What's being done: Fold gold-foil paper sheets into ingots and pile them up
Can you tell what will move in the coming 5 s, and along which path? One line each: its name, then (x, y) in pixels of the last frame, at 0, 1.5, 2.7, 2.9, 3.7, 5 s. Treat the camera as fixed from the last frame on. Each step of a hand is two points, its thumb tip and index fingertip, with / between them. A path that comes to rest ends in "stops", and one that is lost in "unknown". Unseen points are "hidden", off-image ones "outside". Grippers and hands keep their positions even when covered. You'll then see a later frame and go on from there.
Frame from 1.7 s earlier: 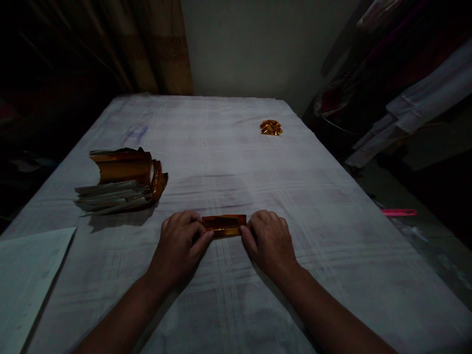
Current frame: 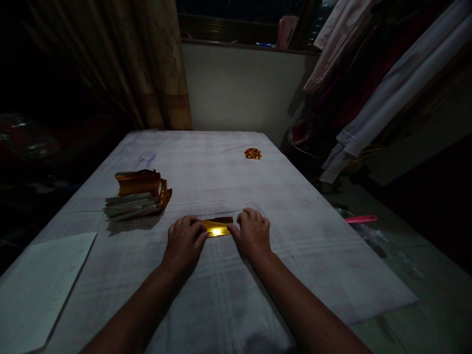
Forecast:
left hand: (203, 232)/(204, 233) (202, 250)/(208, 237) (210, 234)/(205, 241) (210, 232)/(205, 238) (209, 233)/(204, 239) (206, 233)/(200, 230)
right hand: (230, 224)/(236, 221) (223, 253)/(223, 231) (227, 246)/(223, 234) (228, 234)/(225, 236) (236, 254)/(232, 229) (230, 237)/(230, 234)

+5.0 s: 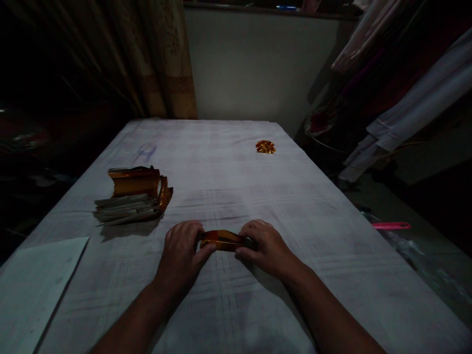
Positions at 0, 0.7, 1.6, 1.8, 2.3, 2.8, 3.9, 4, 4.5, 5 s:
gold-foil paper sheet: (223, 241) (224, 235) (221, 236) (219, 235) (209, 244) (210, 238) stops
left hand: (210, 241)/(203, 237) (205, 235)/(206, 235) (196, 239)/(204, 236) (197, 240)/(206, 238) (195, 259)/(203, 255) (203, 260)/(204, 254) (201, 250)/(209, 241) (206, 255)/(214, 243) (209, 262)/(215, 243) (209, 262)/(216, 244)
right hand: (238, 246)/(238, 243) (239, 236)/(242, 238) (250, 234)/(239, 230) (245, 237)/(234, 225) (226, 260)/(221, 250) (223, 261)/(218, 246) (228, 232)/(233, 239) (229, 232)/(234, 239) (229, 234)/(234, 239) (225, 236)/(226, 223)

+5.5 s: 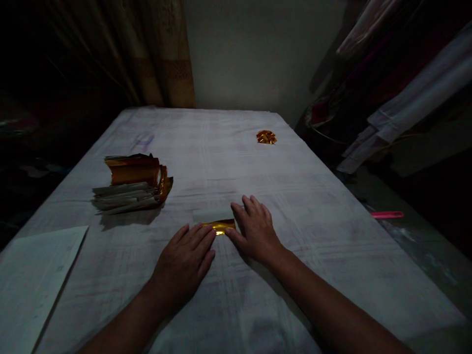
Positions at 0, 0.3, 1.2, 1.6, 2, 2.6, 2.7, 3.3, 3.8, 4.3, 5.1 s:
gold-foil paper sheet: (215, 223) (214, 223) (214, 223) (215, 226) (214, 225) (217, 224) (214, 227) (215, 229) (219, 234) (219, 232) (217, 245)
left hand: (211, 250)/(217, 233) (217, 252)/(223, 236) (194, 259)/(198, 237) (196, 257)/(200, 236) (196, 255)/(200, 238) (204, 239)/(210, 236) (200, 244)/(209, 241) (198, 242)/(207, 233) (216, 254)/(222, 238) (203, 241)/(215, 241) (214, 268)/(217, 251)
right hand: (227, 228)/(232, 205) (232, 227)/(238, 205) (235, 225)/(239, 203) (210, 259)/(203, 232) (236, 254)/(229, 226) (229, 208)/(224, 200) (223, 212)/(218, 204) (235, 227)/(230, 214) (243, 246)/(226, 230) (238, 230)/(227, 222) (235, 254)/(224, 245)

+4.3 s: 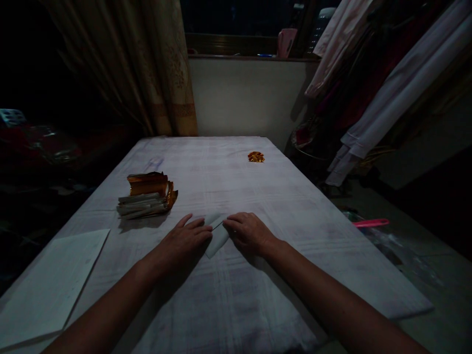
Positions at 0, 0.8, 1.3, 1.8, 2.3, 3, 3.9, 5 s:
gold-foil paper sheet: (215, 234) (213, 243) (210, 238) stops
left hand: (201, 241)/(211, 241) (210, 261)/(213, 248) (201, 249)/(204, 249) (200, 250)/(209, 240) (215, 267)/(222, 246) (219, 272)/(221, 246) stops
right hand: (231, 233)/(222, 226) (228, 252)/(219, 243) (226, 241)/(221, 244) (225, 238)/(223, 241) (223, 236)/(225, 240) (223, 236)/(224, 239) (224, 234)/(225, 235) (220, 239)/(224, 237)

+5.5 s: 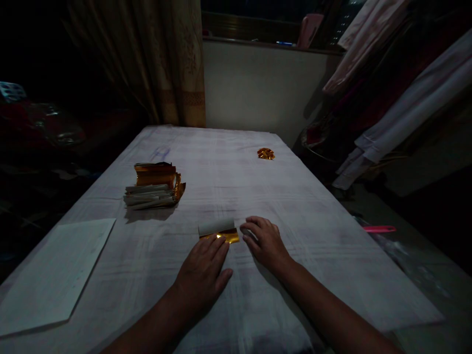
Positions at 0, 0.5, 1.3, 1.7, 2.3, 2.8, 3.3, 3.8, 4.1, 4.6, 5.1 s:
gold-foil paper sheet: (218, 233) (218, 232) (218, 233) (218, 234) (218, 233) (217, 235) (223, 235) (229, 227) (233, 224) stops
left hand: (228, 267)/(229, 245) (231, 268)/(231, 244) (215, 275)/(219, 247) (200, 279)/(206, 251) (198, 270)/(205, 250) (201, 267)/(205, 252) (218, 272)/(222, 239) (222, 258)/(226, 232) (231, 250)/(233, 225) (225, 253)/(229, 229) (234, 254)/(237, 227)
right hand: (245, 234)/(239, 229) (229, 261)/(229, 233) (231, 262)/(230, 233) (230, 261)/(231, 233) (208, 278)/(207, 243) (224, 267)/(227, 234) (224, 267)/(227, 233) (232, 254)/(236, 227) (229, 246)/(232, 221) (237, 248)/(239, 222) (238, 248)/(239, 222)

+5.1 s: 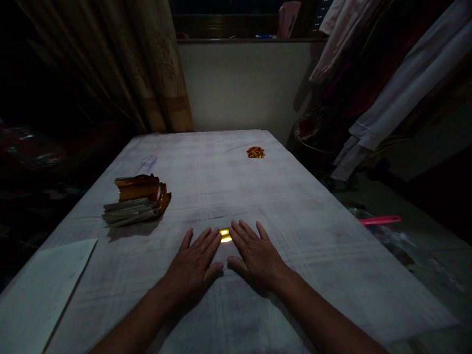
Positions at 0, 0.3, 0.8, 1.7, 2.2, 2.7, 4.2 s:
gold-foil paper sheet: (223, 234) (219, 236) (216, 237) (215, 240) (214, 239) stops
left hand: (221, 266)/(224, 236) (209, 273)/(214, 243) (209, 269)/(214, 243) (204, 256)/(207, 254) (205, 258)/(208, 252) (202, 252)/(204, 254) (200, 256)/(207, 251)
right hand: (225, 259)/(227, 230) (226, 259)/(226, 231) (215, 272)/(213, 242) (218, 256)/(212, 248) (204, 253)/(207, 249) (210, 250)/(212, 252) (213, 244)/(216, 250)

